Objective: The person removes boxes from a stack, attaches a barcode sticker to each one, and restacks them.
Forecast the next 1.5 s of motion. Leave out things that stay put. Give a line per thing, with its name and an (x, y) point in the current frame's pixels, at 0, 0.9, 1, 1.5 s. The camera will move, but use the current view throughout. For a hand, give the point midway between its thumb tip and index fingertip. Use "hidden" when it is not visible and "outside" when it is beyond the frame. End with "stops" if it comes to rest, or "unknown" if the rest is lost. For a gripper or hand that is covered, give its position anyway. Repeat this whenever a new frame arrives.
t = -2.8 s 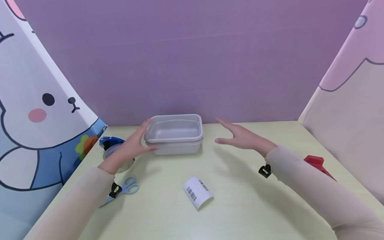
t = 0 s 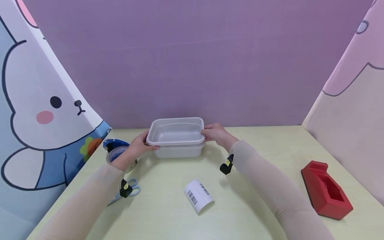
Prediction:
white plastic box: (176, 133) (176, 127) (176, 126) (188, 121)
right hand: (201, 131) (202, 124) (202, 122) (214, 118)

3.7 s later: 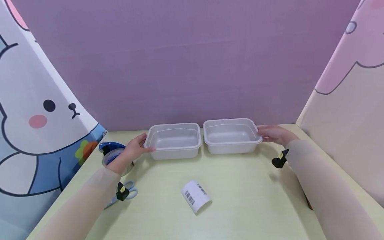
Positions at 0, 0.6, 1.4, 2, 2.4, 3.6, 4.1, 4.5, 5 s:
white sticker backing sheet: (197, 197) (197, 197) (197, 197) (197, 197) (197, 197) (198, 200) (200, 193) (202, 188) (201, 188)
barcode sticker: (202, 189) (202, 189) (202, 189) (202, 189) (202, 189) (203, 193) (207, 186) (208, 181) (208, 184)
barcode sticker: (190, 198) (190, 198) (190, 198) (190, 198) (190, 198) (191, 201) (194, 196) (197, 190) (194, 188)
left hand: (149, 140) (149, 140) (148, 142) (160, 150) (175, 164) (191, 188) (195, 181) (197, 178) (196, 176)
right hand: (255, 132) (255, 135) (261, 126) (258, 120) (250, 121) (210, 150) (199, 165) (197, 168) (199, 174)

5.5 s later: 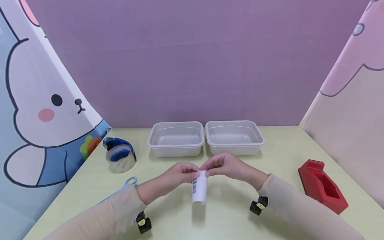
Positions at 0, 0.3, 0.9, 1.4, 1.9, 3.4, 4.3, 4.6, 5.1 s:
white sticker backing sheet: (200, 187) (199, 188) (200, 190) (197, 188) (194, 188) (190, 203) stops
barcode sticker: (206, 185) (205, 186) (208, 188) (206, 184) (205, 180) (199, 164) (190, 163) (185, 160) (179, 159)
barcode sticker: (195, 187) (195, 187) (194, 189) (192, 190) (188, 190) (183, 203) stops
left hand: (200, 175) (201, 178) (201, 179) (195, 179) (192, 180) (186, 189) (177, 163) (173, 160) (168, 157)
right hand: (202, 173) (202, 174) (205, 175) (206, 171) (207, 168) (208, 158) (200, 158) (196, 158) (188, 159)

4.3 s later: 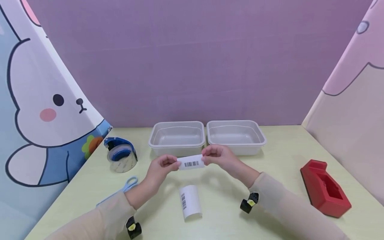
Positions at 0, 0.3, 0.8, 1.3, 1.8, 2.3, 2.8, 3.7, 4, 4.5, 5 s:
barcode sticker: (191, 163) (186, 160) (180, 159) (177, 155) (177, 154) stops
left hand: (178, 163) (174, 160) (169, 157) (167, 154) stops
right hand: (201, 158) (197, 157) (189, 159) (185, 155) (185, 153) stops

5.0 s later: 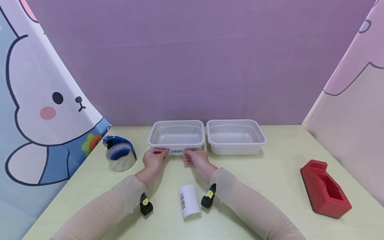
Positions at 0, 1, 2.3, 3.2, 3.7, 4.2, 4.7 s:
barcode sticker: (183, 201) (183, 201) (183, 201) (188, 199) (190, 195) stops
left hand: (166, 152) (167, 153) (180, 173) (184, 190) (187, 185) stops
right hand: (182, 151) (182, 154) (188, 169) (188, 181) stops

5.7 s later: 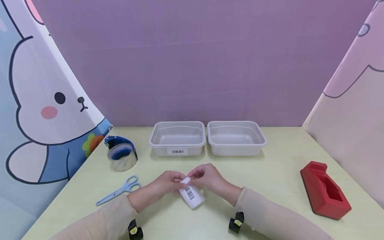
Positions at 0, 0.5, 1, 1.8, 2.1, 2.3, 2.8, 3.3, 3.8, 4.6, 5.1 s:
white sticker backing sheet: (191, 193) (193, 194) (192, 197) (194, 199) (193, 198) (192, 196) (191, 194) (189, 195) (184, 199) (182, 201) (182, 201)
barcode sticker: (190, 193) (191, 193) (191, 196) (190, 198) (190, 197) (189, 196) (189, 192) (192, 186) (201, 177) (217, 164) (225, 153)
left hand: (186, 184) (187, 183) (188, 182) (187, 185) (186, 185) (185, 184) (182, 185) (181, 186) (178, 188) (188, 171) (215, 158)
right hand: (188, 181) (189, 180) (188, 184) (187, 187) (186, 187) (186, 187) (191, 184) (199, 177) (209, 169) (228, 162) (236, 155)

